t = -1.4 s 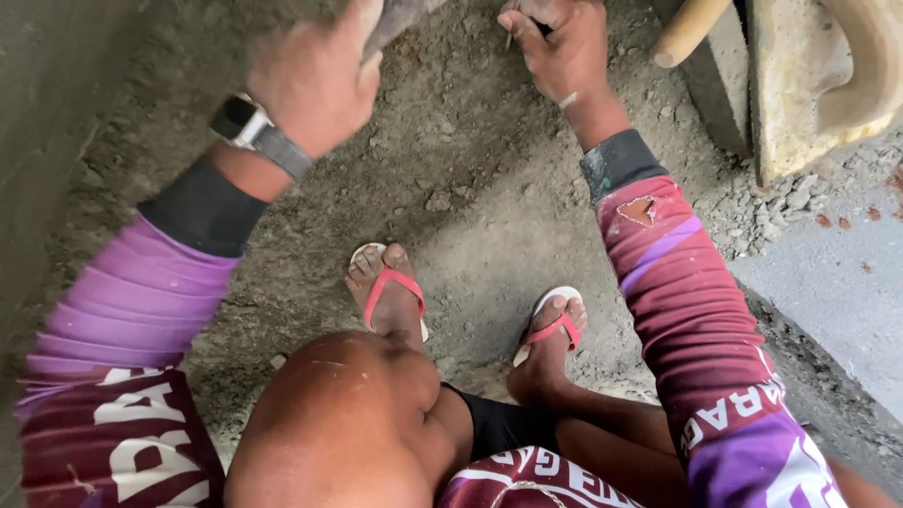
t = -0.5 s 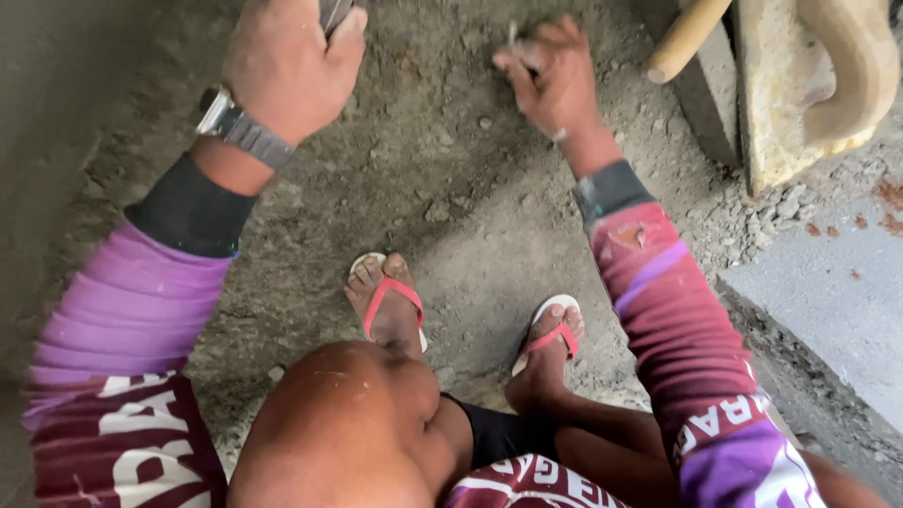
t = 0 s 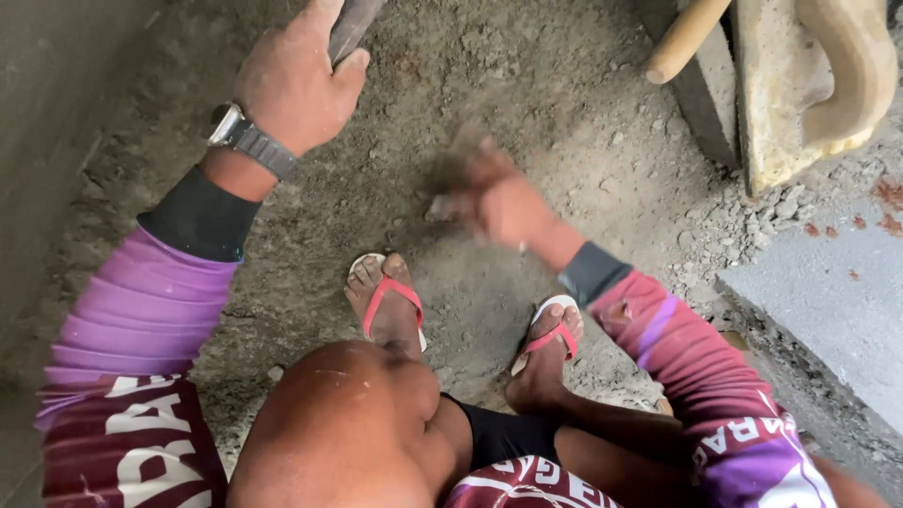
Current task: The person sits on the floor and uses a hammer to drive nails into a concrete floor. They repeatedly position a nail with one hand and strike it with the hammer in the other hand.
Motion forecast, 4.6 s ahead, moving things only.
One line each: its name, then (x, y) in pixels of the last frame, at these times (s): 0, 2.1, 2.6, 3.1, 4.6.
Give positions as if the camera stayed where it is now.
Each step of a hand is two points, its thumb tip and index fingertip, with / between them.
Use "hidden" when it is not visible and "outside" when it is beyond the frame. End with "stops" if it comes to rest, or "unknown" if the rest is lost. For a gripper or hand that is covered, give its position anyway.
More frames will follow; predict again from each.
dusty claw hammer: (358, 17) hidden hidden hidden (411, 42)
metal nail: hidden hidden (500, 67) (500, 46) (506, 68)
right hand: (445, 164)/(448, 161) (493, 34)/(503, 55) (494, 46)/(501, 58) (492, 55)/(499, 61) (504, 82)/(510, 85)

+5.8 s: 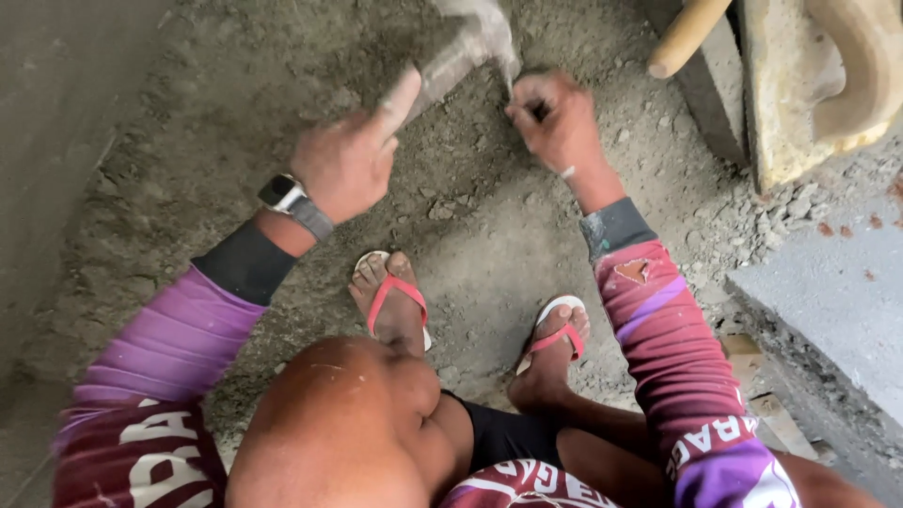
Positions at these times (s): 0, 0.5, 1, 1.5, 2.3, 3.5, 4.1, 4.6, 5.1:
dusty claw hammer: (427, 87) (420, 85) (435, 106) (412, 86) (437, 124) (449, 107) (445, 93) (461, 127) (402, 124)
metal nail: (511, 92) (513, 98) (515, 109) (515, 110) (520, 125) (526, 136) (526, 139) (526, 150) (545, 218)
left hand: (397, 142)/(408, 72) (396, 135)/(402, 66) (402, 161)/(417, 97) (401, 142)/(388, 72) (408, 177)/(419, 112) (420, 170)/(429, 99) (411, 154)/(424, 86) (421, 182)/(440, 120) (380, 183)/(374, 117)
right hand: (515, 105)/(516, 110) (513, 114)/(518, 112) (513, 118)/(520, 117) (515, 125)/(521, 122) (520, 137)/(526, 136) (527, 152)/(530, 143) (525, 156)/(531, 145) (528, 164)/(529, 153) (545, 223)/(545, 228)

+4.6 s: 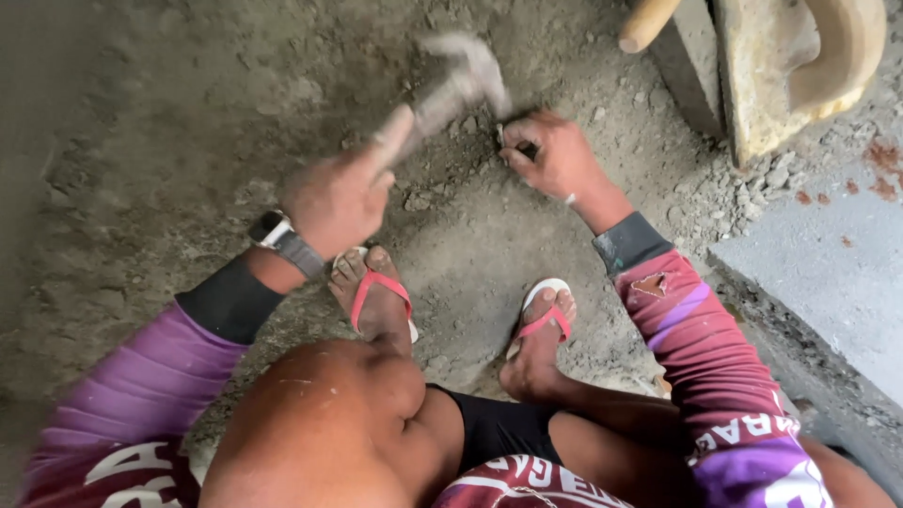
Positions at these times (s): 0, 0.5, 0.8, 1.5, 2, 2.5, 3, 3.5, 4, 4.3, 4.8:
dusty claw hammer: (427, 117) (367, 116) (308, 113) (292, 140) (344, 152) (429, 240) (393, 136) (368, 105) (313, 70) (366, 48) outside
metal nail: (501, 137) (524, 207) (484, 221) (394, 254) (470, 232) (542, 212) (578, 134) (522, 87) (464, 38) (457, 35) (453, 36)
left hand: (390, 177)/(405, 111) (349, 180)/(336, 111) (313, 161)/(286, 111) (301, 190)/(293, 193) (357, 197)/(385, 202) (364, 224)/(370, 214) (334, 160)/(330, 139) (354, 155)/(332, 124) (272, 152)/(247, 140) (318, 125)/(297, 96) (323, 64)/(269, 34)
right hand: (504, 151)/(505, 140) (524, 212)/(524, 217) (475, 92)/(476, 90) (408, 262)/(392, 260) (460, 111)/(462, 133) (547, 223)/(543, 213) (593, 145)/(613, 157) (528, 105)/(515, 98) (461, 61)/(455, 59) (456, 57)/(451, 53) (459, 61)/(452, 67)

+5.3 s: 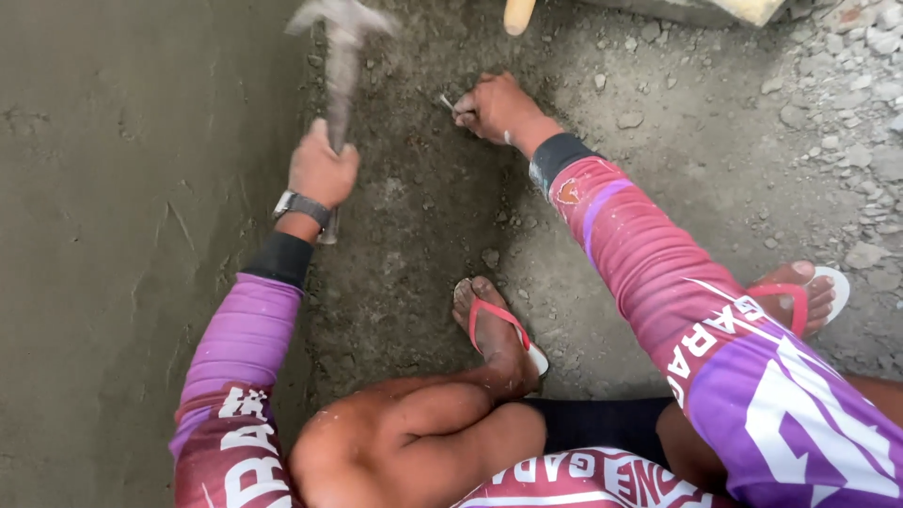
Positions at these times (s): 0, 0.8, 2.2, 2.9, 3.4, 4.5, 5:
dusty claw hammer: (339, 102) (374, 117) (363, 117) (377, 77) (384, 94) (375, 104) (385, 105)
metal nail: (449, 103) (451, 111) (472, 93) (466, 82) (464, 91) hidden (466, 94)
left hand: (350, 145)/(330, 133) (363, 162)/(353, 153) (357, 164)/(343, 165) (370, 128)/(356, 123) (368, 138)/(353, 127) (361, 150)/(350, 143) (371, 150)/(355, 142)
right hand: (463, 115)/(463, 126) (465, 125)/(466, 131) (476, 108)/(471, 108) (469, 95)/(468, 94) (475, 104)/(470, 108) (488, 158)/(470, 151) (472, 105)/(470, 109)

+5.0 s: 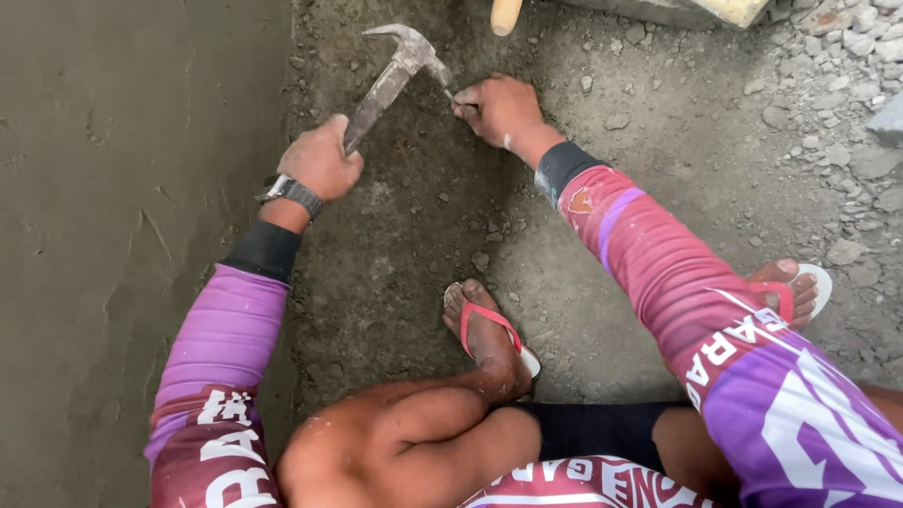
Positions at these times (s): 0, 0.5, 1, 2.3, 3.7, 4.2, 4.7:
dusty claw hammer: (370, 109) (353, 85) (370, 119) (355, 125) (332, 86) (359, 95) (347, 105)
metal nail: (451, 97) (451, 97) (452, 104) (461, 233) (443, 108) (440, 113) (440, 115)
left hand: (356, 155)/(339, 147) (351, 142)/(336, 139) (364, 161)/(346, 155) (348, 172)/(334, 149) (334, 118)/(311, 103) (320, 134)/(318, 114) (328, 146)/(313, 125)
right hand: (458, 108)/(456, 112) (457, 112)/(463, 123) (458, 116)/(476, 130) (471, 236)/(487, 229) (444, 117)/(443, 117) (445, 124)/(444, 124) (459, 192)/(441, 179)

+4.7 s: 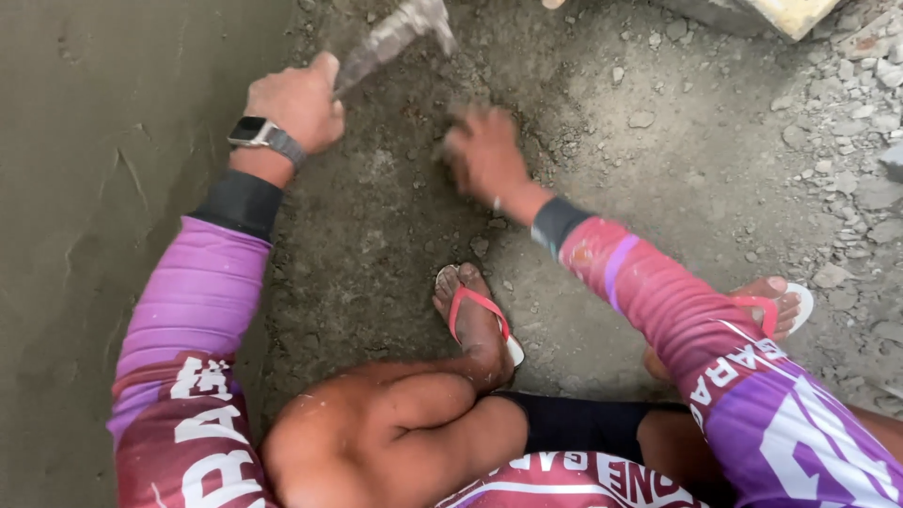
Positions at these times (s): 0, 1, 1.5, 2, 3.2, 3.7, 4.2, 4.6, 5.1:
dusty claw hammer: (364, 59) (368, 77) (369, 93) (342, 67) (378, 114) (352, 86) (389, 125) (390, 127) (375, 124)
metal nail: (459, 86) (459, 91) (461, 93) (463, 96) (465, 107) (467, 112) (469, 120) (471, 127) hidden
left hand: (337, 103)/(323, 76) (356, 124)/(340, 107) (351, 137)/(334, 110) (343, 122)/(327, 103) (359, 164)/(346, 146) (348, 142)/(335, 125) (368, 173)/(356, 157) (363, 175)/(351, 160) (354, 170)/(339, 153)
right hand: (469, 171)/(453, 155) (468, 103)/(466, 102) (471, 108)/(474, 112) (475, 111)/(470, 111) (476, 126)/(476, 120) (476, 127)/(475, 121) (480, 136)/(477, 131) (482, 140)/(479, 136) (488, 168)/(487, 161)

